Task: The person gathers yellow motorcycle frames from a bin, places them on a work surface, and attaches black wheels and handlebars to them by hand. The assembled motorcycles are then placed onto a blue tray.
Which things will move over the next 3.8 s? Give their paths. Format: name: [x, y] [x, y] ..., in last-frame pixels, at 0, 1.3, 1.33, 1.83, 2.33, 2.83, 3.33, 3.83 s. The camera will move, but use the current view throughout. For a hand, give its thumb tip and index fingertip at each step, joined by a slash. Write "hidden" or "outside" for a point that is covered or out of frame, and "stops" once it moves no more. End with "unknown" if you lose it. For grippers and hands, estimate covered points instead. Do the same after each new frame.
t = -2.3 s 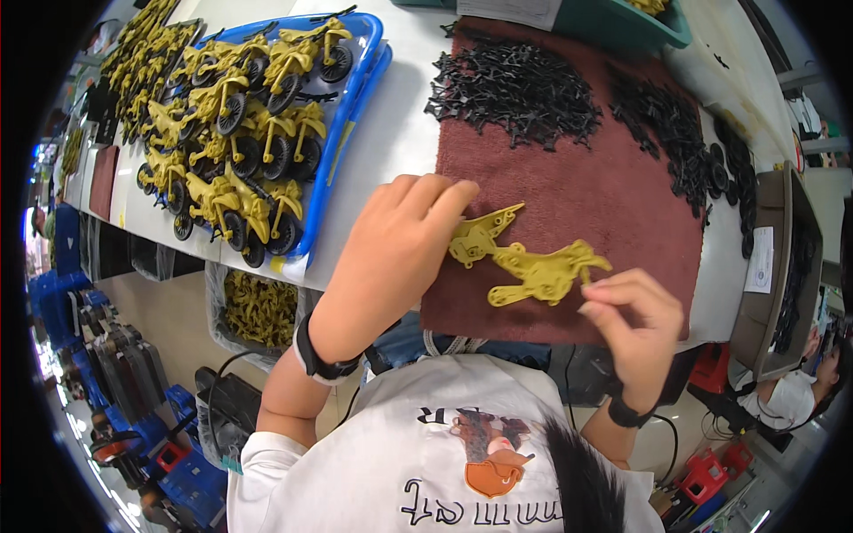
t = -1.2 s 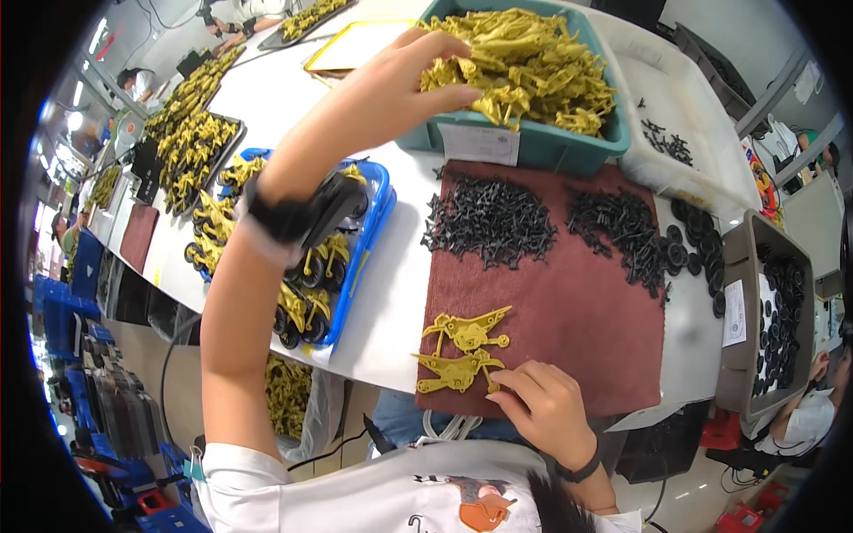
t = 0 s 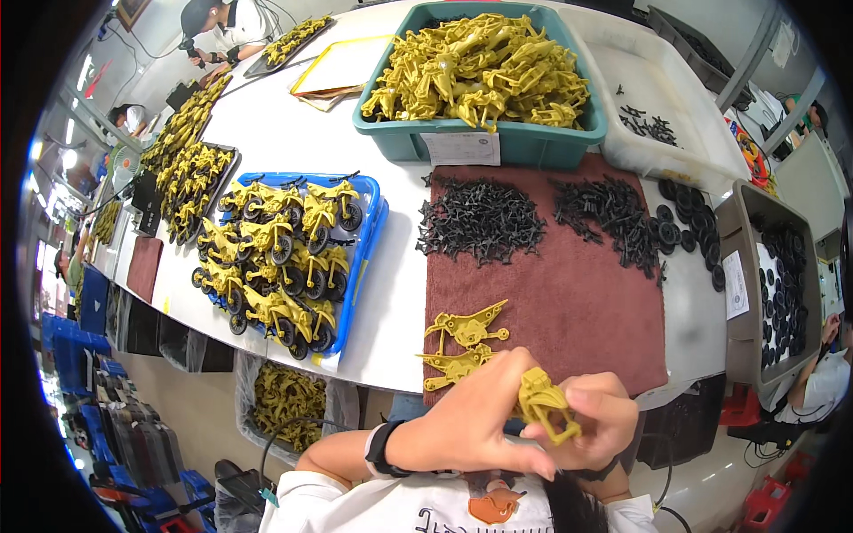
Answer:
yellow motorcycle frame half: [536, 400] [423, 346] [433, 334] [529, 326] stops
yellow motorcycle frame half: [553, 404] [553, 357] [553, 357] [544, 361] [536, 362] [531, 360] stops
left hand: [548, 475]/[533, 381] [425, 368]/[406, 351] [434, 350]/[407, 336] [520, 337]/[522, 318] [510, 385]/[502, 317] [503, 371]/[499, 312] [454, 87]/[424, 56] [429, 52]/[419, 29]
right hand: [522, 426]/[563, 390] [593, 374]/[594, 363] [591, 373]/[592, 363] [580, 382]/[580, 372] [568, 389]/[570, 380] [562, 399]/[560, 390] [599, 369]/[601, 358] [616, 357]/[616, 350]

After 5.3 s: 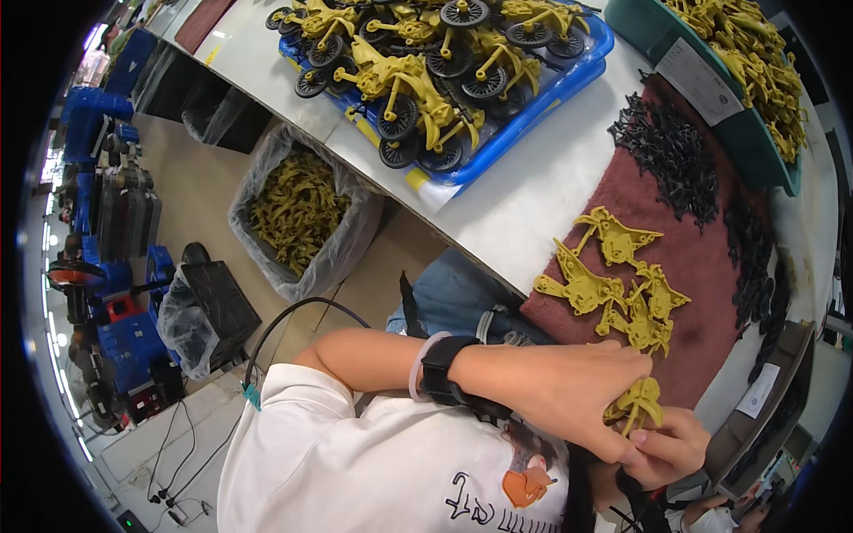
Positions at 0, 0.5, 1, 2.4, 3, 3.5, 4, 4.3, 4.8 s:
yellow motorcycle frame half: [629, 402] [606, 359] [705, 311] [710, 348] stops
yellow motorcycle frame half: [645, 402] [698, 416] [676, 373] [689, 378] stops
yellow motorcycle frame half: hidden hidden hidden [778, 106] [713, 403] [691, 404] [677, 405] [679, 420] [675, 441]
yellow motorcycle frame half: hidden hidden hidden [784, 105] [714, 401] [694, 399] [679, 400] [680, 414] [668, 434]
left hand: [617, 461]/[617, 394] [579, 407]/[631, 385] [678, 320]/[697, 305] [790, 116]/[790, 97] [677, 390]/[726, 374] [708, 411]/[687, 359] [669, 445]/[676, 351] [683, 474]/[666, 390] [671, 496]/[659, 410]
right hand: [612, 457]/[636, 433] [703, 458]/[711, 439] [671, 401]/[676, 395] [686, 415]/[696, 408] [710, 433]/[754, 401] [673, 432]/[708, 427] [659, 435]/[687, 436] [662, 450]/[673, 447] [653, 470]/[665, 469]

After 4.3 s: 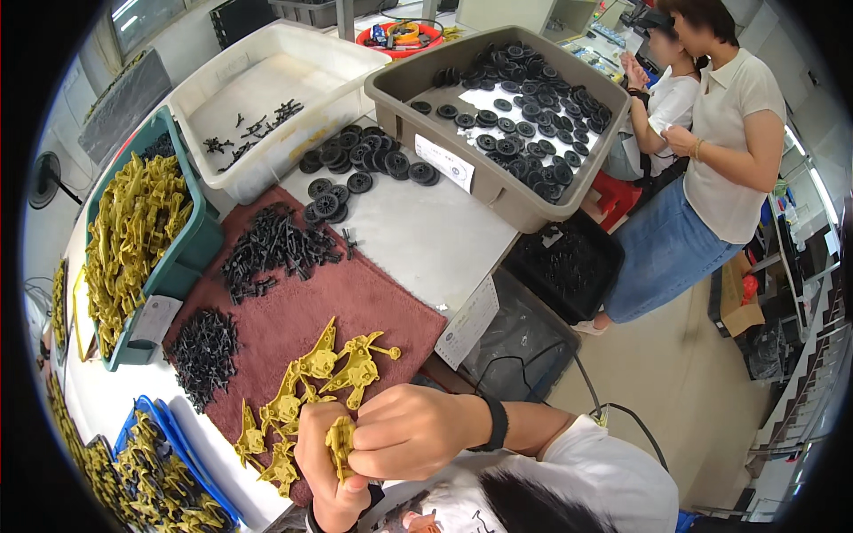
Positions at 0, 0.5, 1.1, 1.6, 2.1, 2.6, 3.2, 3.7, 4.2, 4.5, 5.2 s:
yellow motorcycle frame half: [344, 441] [359, 453] [388, 286] stops
yellow motorcycle frame half: [335, 444] [350, 461] [259, 447] [318, 406] [425, 295] [427, 308] [400, 313] stops
black spoked wheel: hidden hidden hidden hidden hidden hidden hidden hidden [411, 183] [421, 194] [440, 295]
black spoked wheel: hidden hidden hidden hidden hidden hidden hidden [339, 195] [342, 203] [336, 367] [314, 431]
left hand: [362, 480]/[345, 421] [368, 510]/[361, 432] [200, 457]/[238, 404] [294, 414]/[269, 394] [376, 371]/[337, 328] [382, 389]/[356, 337] [355, 382]/[339, 333] [342, 211]/[332, 193] [347, 218]/[341, 193] [342, 388]/[334, 349] [323, 441]/[305, 415]
right hand: [362, 471]/[360, 460] [374, 489]/[377, 477] [414, 279]/[417, 273] [392, 388]/[366, 342] [452, 297]/[444, 269] [458, 306]/[434, 285] [447, 290]/[411, 270] [431, 195]/[415, 176] [425, 196]/[417, 190] [423, 207]/[412, 191] [450, 312]/[438, 284]

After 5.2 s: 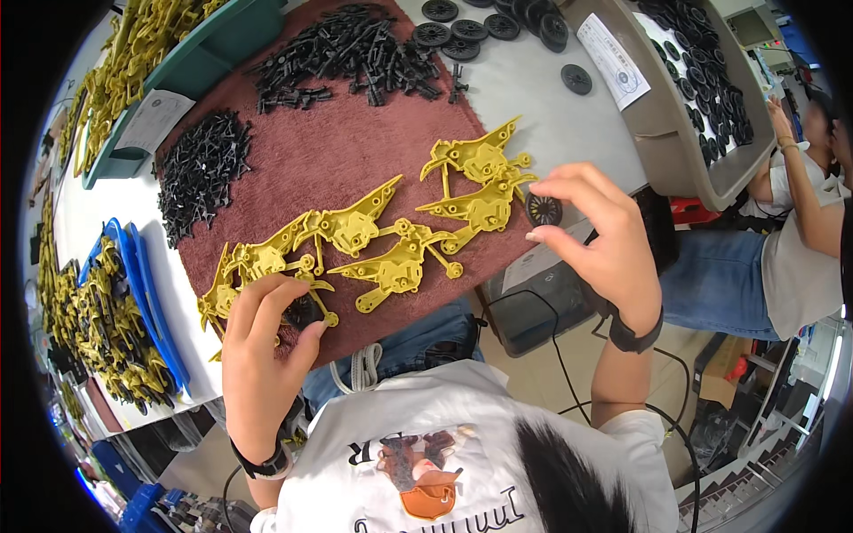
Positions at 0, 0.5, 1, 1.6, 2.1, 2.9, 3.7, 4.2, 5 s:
yellow motorcycle frame half: [485, 209] [506, 216] [508, 211] stops
black spoked wheel: [542, 208] [552, 214] [556, 216] stops
black spoked wheel: [303, 313] [397, 294] [477, 261] [480, 250] stops
black spoked wheel: [576, 79] [576, 79] [576, 79] [576, 79] [579, 108] [584, 153] [589, 153] [602, 153] [551, 180]
black spoked wheel: hidden hidden hidden hidden [449, 52] [437, 39] [243, 328] [288, 347] [293, 341]
left hand: [310, 331]/[299, 292] [397, 311]/[401, 271] [475, 284]/[486, 233] [484, 282]/[486, 228] [436, 62]/[447, 32] [436, 62]/[445, 30] [276, 332]/[265, 293] [314, 362]/[298, 330] [311, 361]/[296, 329]
right hand: [541, 234]/[547, 194] [546, 237]/[557, 200] [550, 238]/[561, 201] [580, 187]/[599, 143] [562, 168]/[569, 128] [570, 163]/[589, 137] [567, 165]/[585, 140] [582, 165]/[603, 144] [528, 195]/[549, 168]

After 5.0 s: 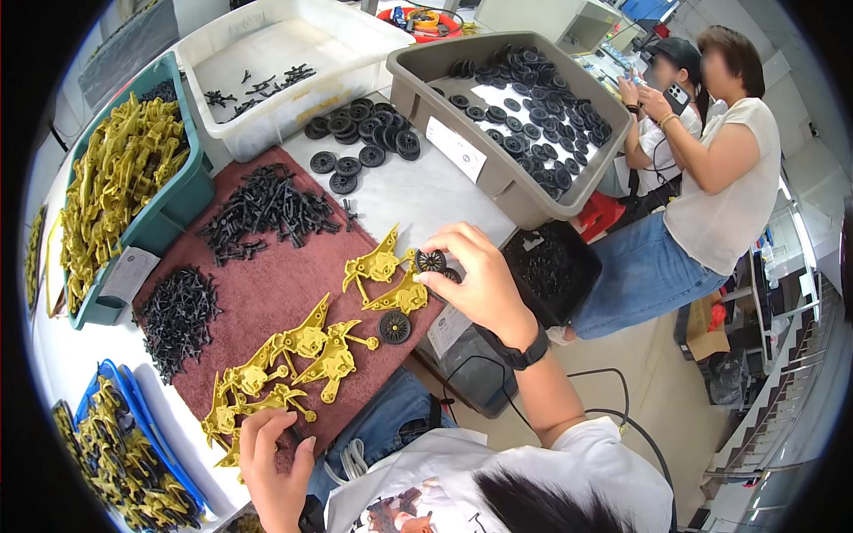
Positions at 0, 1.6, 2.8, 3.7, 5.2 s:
black spoked wheel: [431, 261] [410, 307] [375, 344] [370, 338] [370, 338]
black spoked wheel: [291, 436] [311, 413] [337, 400] [321, 395] [321, 395]
left hand: [309, 451]/[290, 426] [327, 424]/[307, 396] [355, 410]/[335, 383] [325, 287]/[325, 266] [353, 182]/[352, 153]
right hand: [423, 278]/[429, 253] [417, 329]/[415, 294] [386, 363]/[378, 337] [439, 198]/[431, 159] [406, 173]/[397, 167]

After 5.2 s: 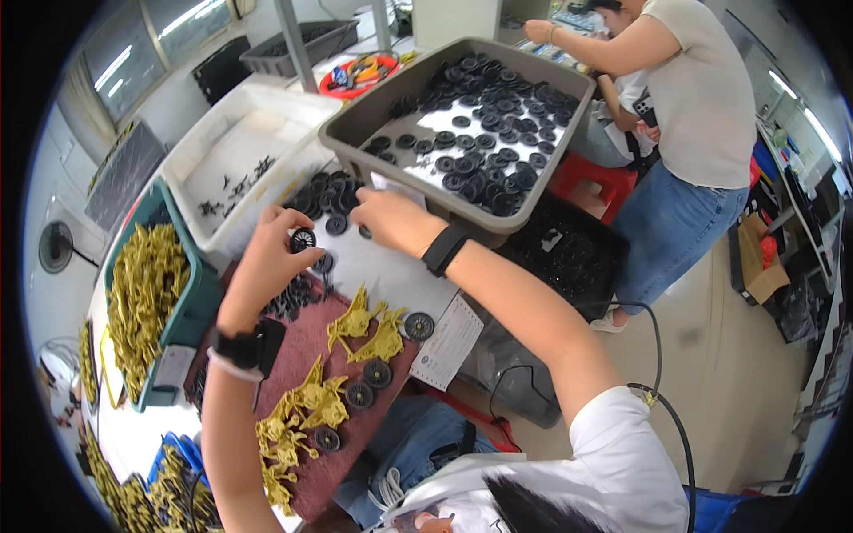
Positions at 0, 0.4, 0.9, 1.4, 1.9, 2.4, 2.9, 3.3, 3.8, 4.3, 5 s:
yellow motorcycle frame half: [284, 453] [284, 453] [284, 453] [284, 453] [299, 455] [305, 453] [304, 452] [304, 452] [304, 452] [304, 452] hidden
black spoked wheel: [303, 241] [263, 469] [290, 488] [287, 490] [289, 489] [318, 478] [296, 477] [296, 477] [296, 477] [296, 477] hidden
black spoked wheel: [365, 229] [373, 211] [315, 450] [309, 453] [324, 452] [327, 445] [323, 444] [323, 444] [323, 444] [323, 444] hidden
black spoked wheel: hidden hidden hidden hidden hidden hidden hidden hidden [329, 212] [228, 458] [292, 524]
black spoked wheel: hidden hidden [374, 222] [374, 222] [374, 222] [374, 222] [374, 222] [374, 222] [400, 239] [349, 361] [292, 484]
left hand: [314, 255]/[306, 230] [284, 485]/[252, 452] [309, 497]/[278, 478] [300, 497]/[272, 479] [302, 497]/[270, 477] [333, 487]/[299, 468] [280, 475]/[255, 447] [325, 282]/[318, 266] [346, 252]/[332, 238] [244, 480]/[220, 440] [309, 531]/[278, 518]
right hand: [371, 225]/[362, 222] [379, 219]/[377, 204] [344, 450]/[305, 443] [336, 458]/[309, 445] [347, 451]/[321, 443] [355, 446]/[327, 440] [358, 376]/[329, 354] [399, 250]/[376, 223] [410, 249]/[396, 232] [377, 367]/[342, 342] [315, 486]/[287, 478]

